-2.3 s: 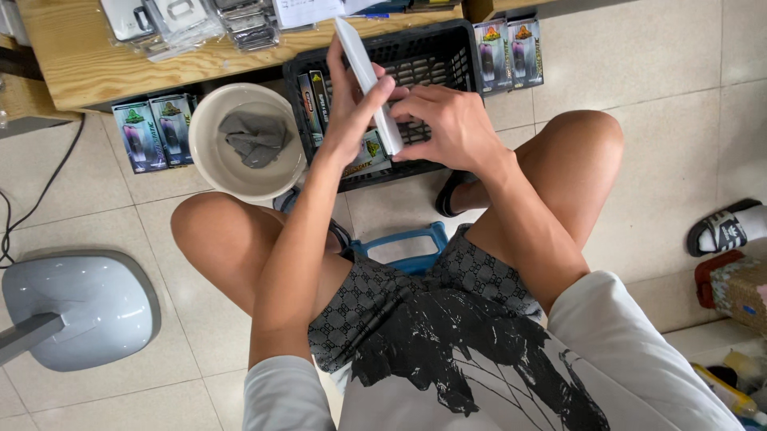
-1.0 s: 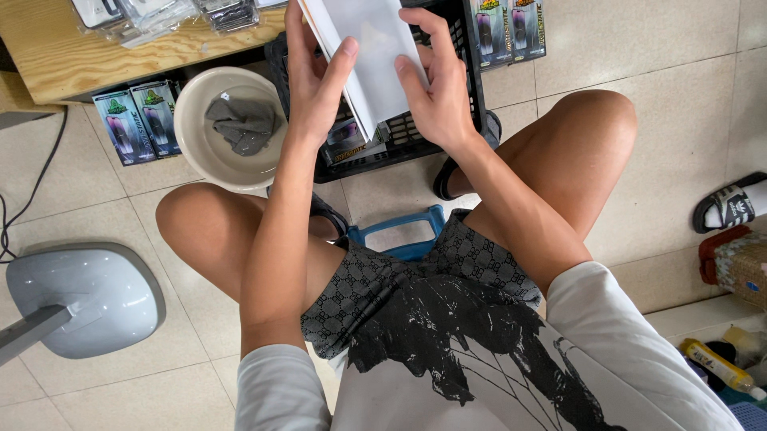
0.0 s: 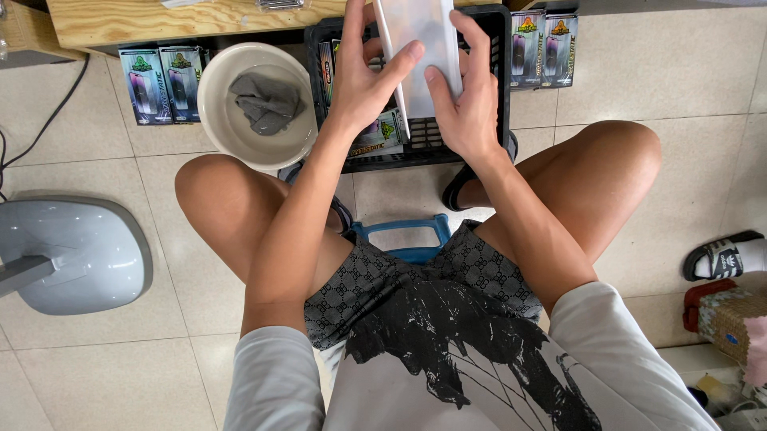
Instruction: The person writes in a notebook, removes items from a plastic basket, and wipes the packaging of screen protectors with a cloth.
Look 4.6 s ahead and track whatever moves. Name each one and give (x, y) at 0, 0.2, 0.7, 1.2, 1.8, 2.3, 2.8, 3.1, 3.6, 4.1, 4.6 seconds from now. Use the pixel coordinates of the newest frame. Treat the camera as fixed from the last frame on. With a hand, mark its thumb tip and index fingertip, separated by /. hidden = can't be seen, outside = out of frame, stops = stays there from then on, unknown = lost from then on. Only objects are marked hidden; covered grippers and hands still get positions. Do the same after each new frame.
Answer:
stack of white screen protector sleeves: (419, 54) (409, 54) (387, 55) (427, 40) (525, 35) (526, 30) (509, 8) (453, 21) (382, 110) (348, 83) (341, 84)
screen protector box: (376, 134) (376, 134) (376, 134) (376, 134) (359, 135) (362, 140) (409, 116) (378, 107) stops
left hand: (416, 46)/outside (427, 53)/outside (402, 35)/(368, 12) (445, 63)/(408, 1) (405, 138)/(408, 114) (396, 135)/(397, 131) (419, 102)/(408, 81) (363, 106)/(339, 75) (434, 144)/(428, 155) (422, 132)/(422, 134) (452, 163)/(447, 154)
right hand: (433, 68)/(455, 21) (400, 100)/(419, 44) (388, 101)/(402, 49) (482, 37)/(449, 23) (580, 3)/(598, 53) (578, 0)/(575, 32) outside/(561, 34) (483, 8)/(503, 42) (381, 90)/(383, 93) (324, 54)/(329, 38) (325, 46)/(337, 42)

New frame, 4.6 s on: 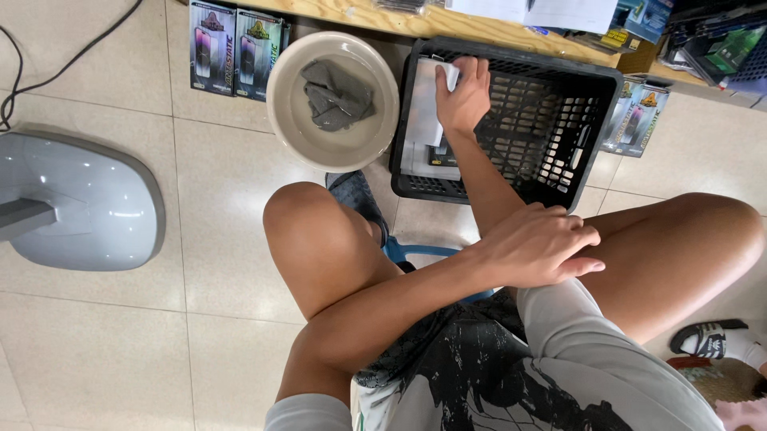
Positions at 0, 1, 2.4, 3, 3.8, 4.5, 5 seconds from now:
lined notebook: (533, 11) (533, 11) (696, 259) (685, 251) (688, 248) (686, 259) (688, 260)
pen: hidden (548, 68) (730, 383) outside (697, 383) (687, 382) (683, 380)
left hand: (599, 267)/(581, 246) (588, 271)/(604, 236) (660, 295)/(634, 226) (674, 335)/(665, 295) (673, 329)/(654, 302) (680, 330)/(674, 308) (678, 333)/(677, 315)
right hand: (440, 68)/(455, 67) (531, 71)/(539, 70) (692, 355)/(681, 361) outside (687, 330)/(687, 336) (682, 330)/(680, 336) (679, 329)/(680, 335)

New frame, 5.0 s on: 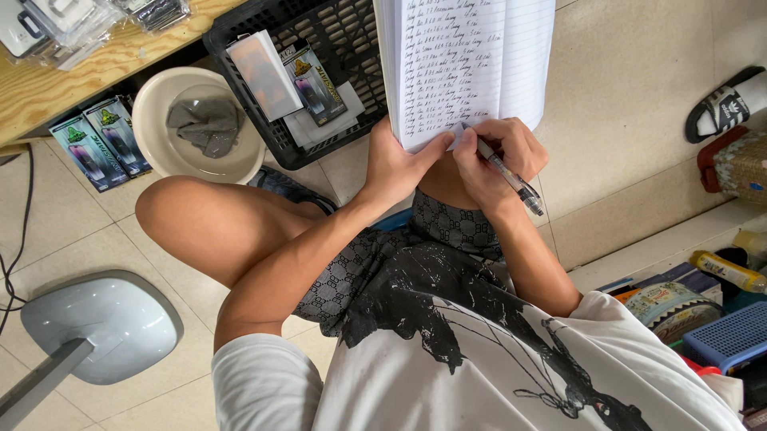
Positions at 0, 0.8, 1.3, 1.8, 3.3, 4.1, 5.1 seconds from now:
lined notebook: (472, 57) (471, 60) (471, 60) (479, 59) (449, 0) outside hidden
pen: (503, 170) (508, 171) (508, 169) (509, 169) (552, 149) outside hidden
left hand: (452, 132)/(443, 117) (450, 130)/(441, 114) (450, 133)/(441, 115) (448, 133)/(437, 118) (376, 121)/(362, 85) (270, 68)/(236, 59) (337, 93)/(322, 66)
right hand: (469, 127)/(476, 132) (474, 126)/(480, 132) (476, 123)/(483, 132) (478, 124)/(485, 131) (514, 106)/(533, 76) outside outside

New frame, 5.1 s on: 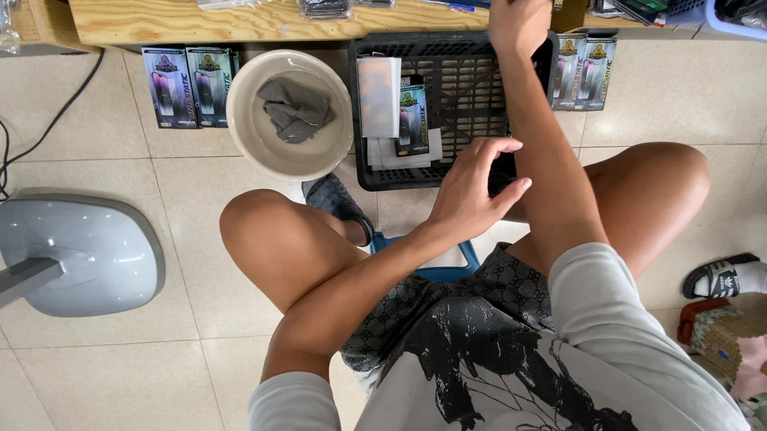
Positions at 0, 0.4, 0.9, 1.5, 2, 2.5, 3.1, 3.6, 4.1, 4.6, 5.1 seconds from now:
stack of white screen protector sleeves: (380, 97) (379, 94) (413, 90) (406, 121) (464, 111) (624, 101) (671, 132) (659, 189) (576, 153) hidden hidden
screen protector box: (412, 119) (412, 119) (412, 119) (393, 124) (435, 123) (495, 166) (550, 171) (547, 177) (568, 164) (588, 165) (572, 175)
left hand: (524, 181)/(516, 149) (520, 183)/(515, 156) (519, 186)/(513, 161) (518, 187)/(522, 164) (432, 82)/(398, 53) (503, 108)/(490, 96) (537, 148)/(567, 161) (531, 172)/(548, 148) (557, 172)/(512, 162) (554, 191)/(540, 87) (572, 216)/(589, 124)
right hand: outside/(511, 12) (385, 104)/(398, 100) (413, 97)/(419, 96) (407, 127)/(415, 124) (472, 124)/(462, 109) (614, 133)/(617, 91) (653, 149)/(641, 115) (658, 202)/(638, 171) (655, 164)/(630, 132) (612, 161)/(607, 143) (609, 150)/(595, 134)

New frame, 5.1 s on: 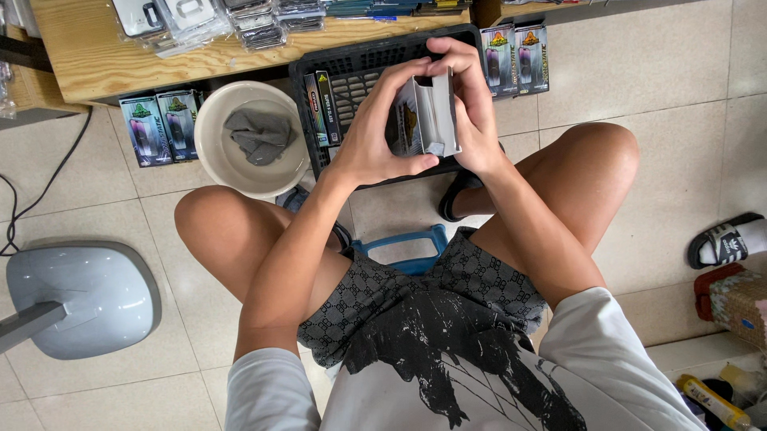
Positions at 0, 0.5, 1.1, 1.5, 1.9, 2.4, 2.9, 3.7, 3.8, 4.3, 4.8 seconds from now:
screen protector box: (423, 116) (395, 93) (400, 105) (404, 106) (388, 95) (381, 94) (390, 94) (530, 64) (545, 73) (541, 58) (533, 51)
left hand: (439, 156)/(426, 69) (415, 119)/(387, 53) (435, 114)/(398, 52) (449, 126)/(409, 59) (432, 109)/(375, 42) (399, 86)/(372, 40) (350, 50)/(371, 45) (438, 97)/(414, 70) (444, 103)/(427, 79) (444, 126)/(429, 106) (446, 136)/(436, 116)
right hand: (448, 88)/(431, 76) (414, 101)/(413, 67) (419, 92)/(419, 80) (426, 84)/(426, 80) (394, 116)/(403, 61) (443, 103)/(451, 37) (413, 169)/(414, 104) (544, 83)/(558, 72) (556, 95)/(570, 86) (553, 82)/(564, 87) (538, 73)/(553, 73)

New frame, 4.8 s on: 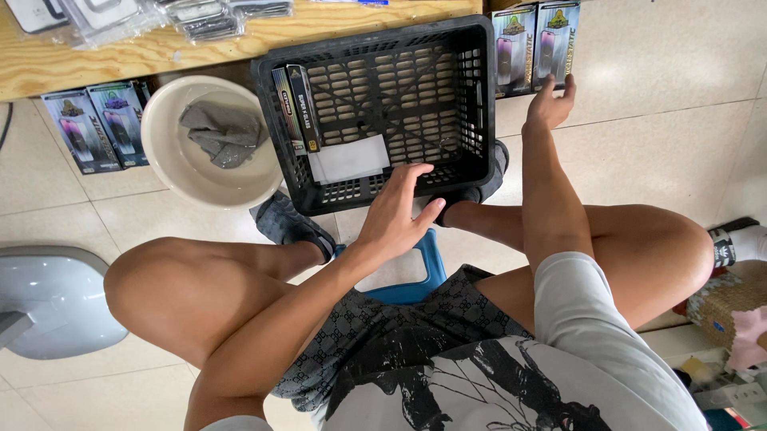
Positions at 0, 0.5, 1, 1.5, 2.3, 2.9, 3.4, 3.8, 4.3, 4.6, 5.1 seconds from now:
screen protector box: (304, 109) (304, 109) (319, 96) (392, 106) (375, 106) stops
gray cloth: (223, 132) (223, 132) (223, 132) (223, 132) (223, 128) (185, 148) (177, 152) (182, 171) (195, 180) (191, 180) (193, 132)
left hand: (440, 201)/(430, 169) (426, 227)/(430, 226) (407, 242)/(409, 243) (384, 268)/(386, 266) (64, 238)/(58, 225) (182, 161)/(195, 149) (206, 177)/(187, 151) (210, 181)/(205, 177) (195, 198)/(182, 197) (183, 203)/(166, 203) (168, 149)/(134, 137)
right hand: (552, 76)/(569, 74) (347, 112)/(338, 111) (319, 133)/(330, 136) (402, 128)/(417, 122) (246, 122)/(240, 118) (190, 161)/(183, 163) (188, 173)/(191, 177) (191, 186)/(184, 188) (212, 165)/(209, 166) (208, 164)/(217, 166) (212, 104)/(191, 81)

